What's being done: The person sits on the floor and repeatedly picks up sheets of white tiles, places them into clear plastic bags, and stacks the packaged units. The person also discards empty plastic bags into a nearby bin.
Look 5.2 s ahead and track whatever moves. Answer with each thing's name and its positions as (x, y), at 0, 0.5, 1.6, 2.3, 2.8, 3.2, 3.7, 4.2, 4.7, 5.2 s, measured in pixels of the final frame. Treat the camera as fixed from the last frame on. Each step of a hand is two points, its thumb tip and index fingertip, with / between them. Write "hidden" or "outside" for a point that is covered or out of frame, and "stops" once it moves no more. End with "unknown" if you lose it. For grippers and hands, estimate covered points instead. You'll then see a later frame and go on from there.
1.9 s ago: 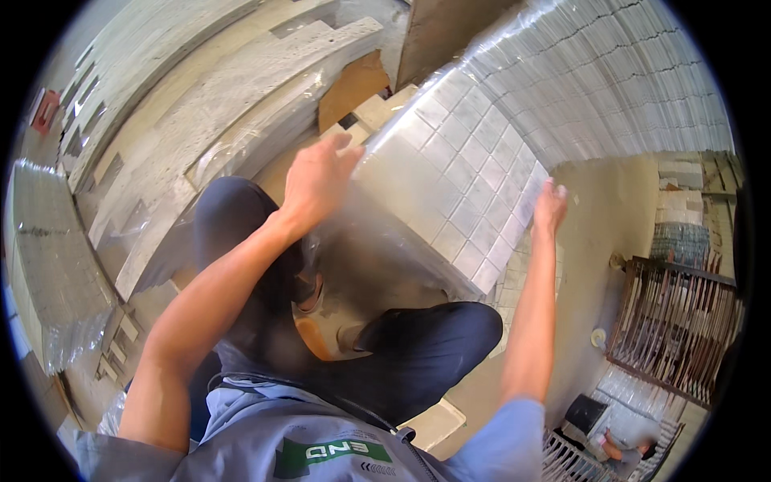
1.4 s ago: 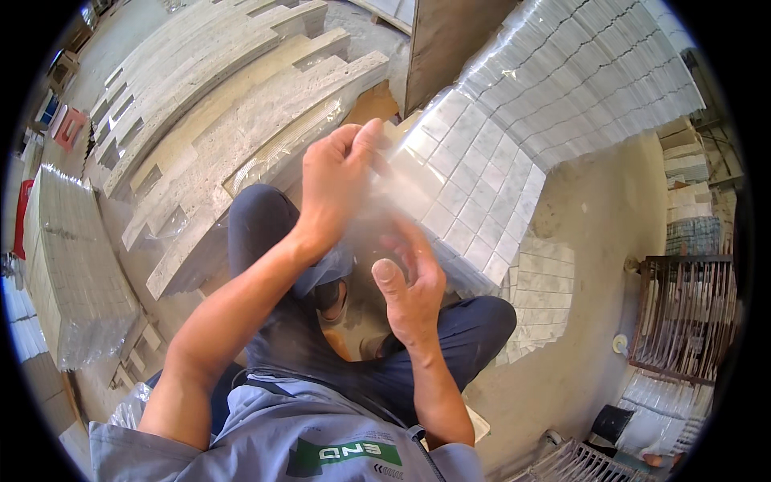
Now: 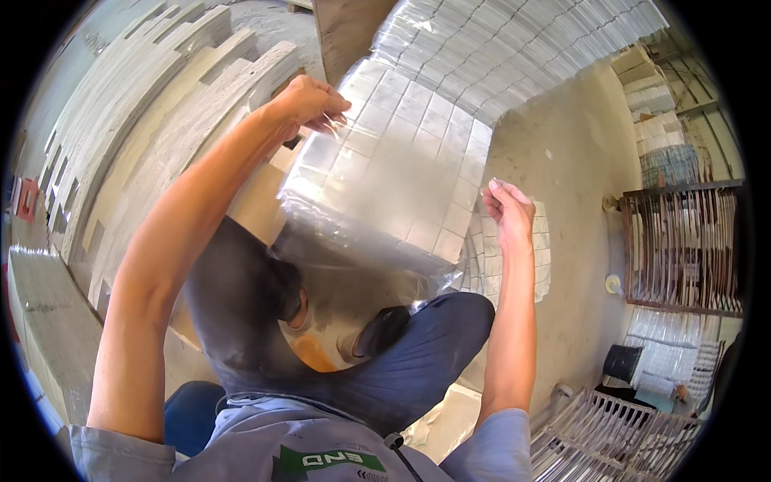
clear plastic sheet: (392, 205) (390, 172) (397, 166) (397, 166) (397, 166) (397, 166) (397, 166) (397, 166) (397, 166) hidden
white marble mosaic tile sheet: (512, 251) (512, 251) (512, 251) (502, 250) (522, 251) (598, 255) (630, 315) (471, 191) (414, 152) (393, 161)
left hand: (347, 103)/(343, 109) (358, 73)/(352, 73) (362, 141)/(356, 129) (354, 141)/(349, 129) (362, 144)/(355, 133) (371, 146)/(366, 133) (456, 266)/(455, 210) (370, 230)/(373, 230) (322, 172)/(323, 176) (321, 173)/(319, 179)
right hand: (494, 182)/(493, 182) (486, 141)/(491, 140) (549, 243)/(551, 245) (546, 286)/(550, 289) (562, 283)/(564, 282) (642, 270)/(644, 261) unknown

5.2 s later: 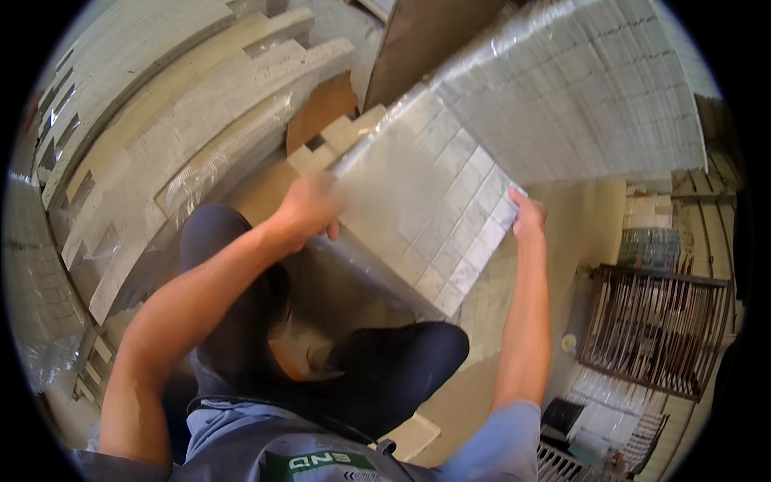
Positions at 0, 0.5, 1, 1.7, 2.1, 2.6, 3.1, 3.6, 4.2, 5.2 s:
clear plastic sheet: hidden hidden hidden hidden hidden (348, 418) (361, 430) (379, 449) outside (409, 458)
left hand: (350, 199)/(344, 201) (349, 187)/(336, 160) (341, 182)/(333, 154) (317, 141)/(304, 120) (288, 124)/(286, 102) (274, 113)/(277, 93) (282, 121)/(292, 104) (395, 275)/(420, 257) (437, 477)/(459, 471) (440, 459)/(437, 450)
right hand: (510, 190)/(512, 192) (486, 245)/(490, 243) (468, 238)/(469, 239) (397, 430)/(394, 429) (341, 411)/(341, 415) (358, 408)/(356, 410) (373, 430)/(375, 426) outside/(415, 477) outside outside/(442, 475)

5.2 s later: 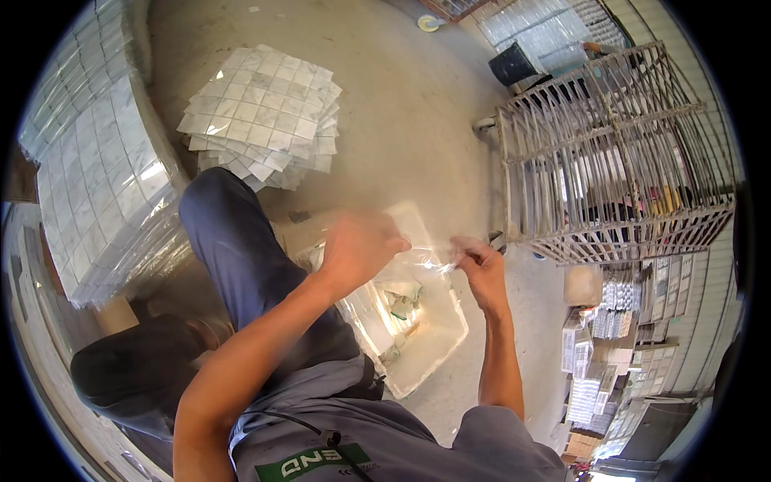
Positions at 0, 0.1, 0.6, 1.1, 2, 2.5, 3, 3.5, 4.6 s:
clear plastic sheet: (392, 275) (390, 277) (389, 266) (325, 197) (70, 387) (98, 330) (92, 254) (92, 190) (94, 185)
left hand: (402, 242)/(389, 239) (407, 248)/(387, 246) (390, 218)/(382, 240) (290, 116)/(302, 129) unknown
right hand: (457, 254)/(453, 239) (453, 258)/(452, 235) (451, 247)/(444, 237) (417, 309)/(414, 318) (95, 250)/(87, 249) (103, 189)/(104, 185) (129, 145)/(136, 144) (137, 85)/(143, 84) (135, 79)/(144, 74)

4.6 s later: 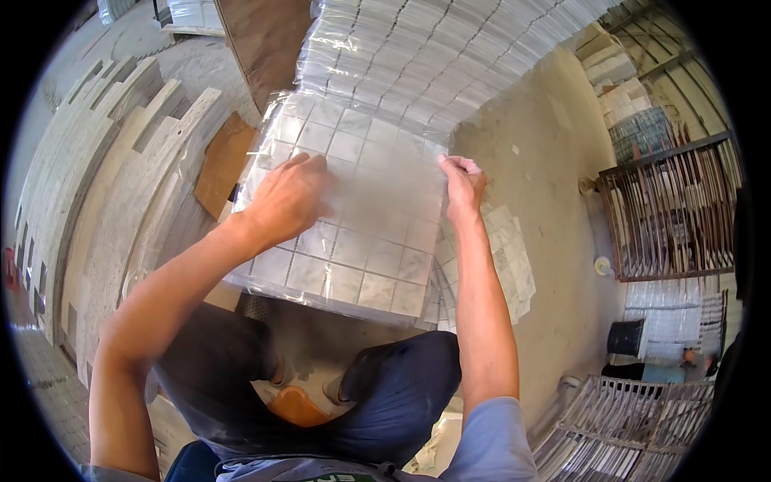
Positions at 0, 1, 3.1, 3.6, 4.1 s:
white marble mosaic tile sheet: (496, 265) (474, 281) (357, 202) (337, 206) (344, 202)
left hand: (324, 207)/(328, 191) (313, 213)/(319, 191) (275, 224)/(268, 212) (241, 219)/(231, 204) (257, 218)/(249, 195)
right hand: (442, 155)/(448, 157) (524, 283)/(529, 291) (449, 116)/(452, 116) (455, 153)/(463, 155) (447, 150)/(445, 153)

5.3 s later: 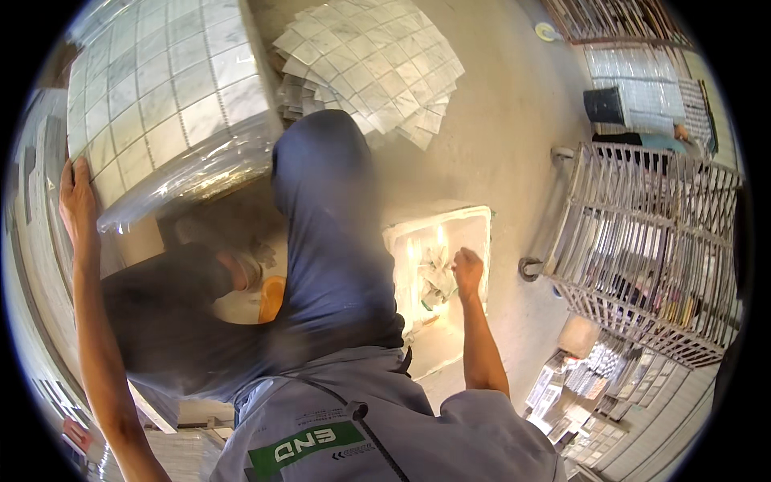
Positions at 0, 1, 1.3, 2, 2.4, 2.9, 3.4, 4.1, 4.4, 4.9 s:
clear plastic sheet: (434, 271) (430, 269) (449, 250) (487, 226) (513, 266) (201, 285) (155, 190) (133, 112) (146, 100) (160, 101)
left hand: (71, 166)/(63, 165) (64, 170)/(48, 160) (399, 239)/(368, 149) (450, 197)/(448, 196) (490, 308)/(475, 298) (76, 269)/(62, 250) (61, 159)/(64, 150) (60, 107)/(63, 97) (74, 65)/(75, 56) (80, 67)/(75, 53)
right hand: (452, 246)/(454, 244) (478, 263)/(472, 262) (496, 278)/(503, 265) (497, 261)/(515, 248) (498, 270)/(534, 237) (376, 180)/(393, 170) (216, 58)/(222, 46) outside outside outside

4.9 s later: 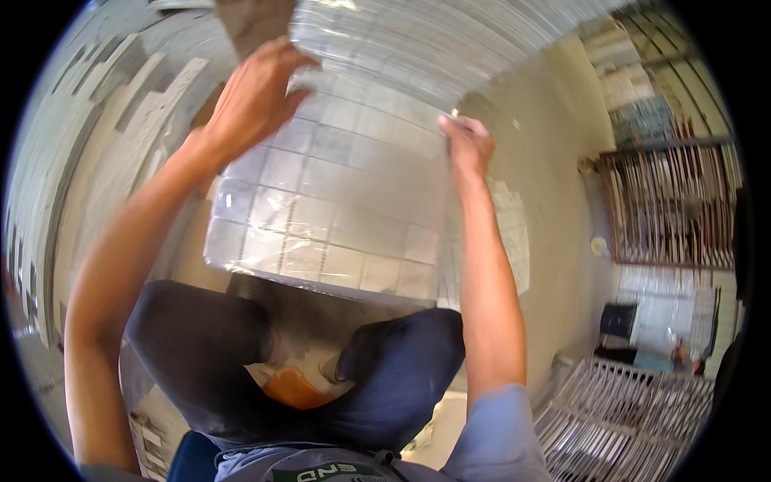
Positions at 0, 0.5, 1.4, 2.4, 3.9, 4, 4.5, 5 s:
white marble mosaic tile sheet: (496, 235) (496, 235) (473, 245) (581, 351) (320, 179) (322, 176) (333, 187) (337, 189)
left hand: (297, 86)/(302, 65) (294, 172)/(305, 153) (294, 170)/(302, 150) (375, 293)/(389, 256) (244, 186)/(242, 193) (236, 188)/(230, 185) (245, 176)/(225, 150) (233, 163)/(216, 138)
right hand: (440, 116)/(449, 117) (487, 164)/(482, 176) (529, 265)/(529, 266) (721, 257)/(711, 218) (443, 111)/(442, 109) (450, 115)/(456, 114) (434, 187)/(443, 183) (424, 178)/(430, 183)

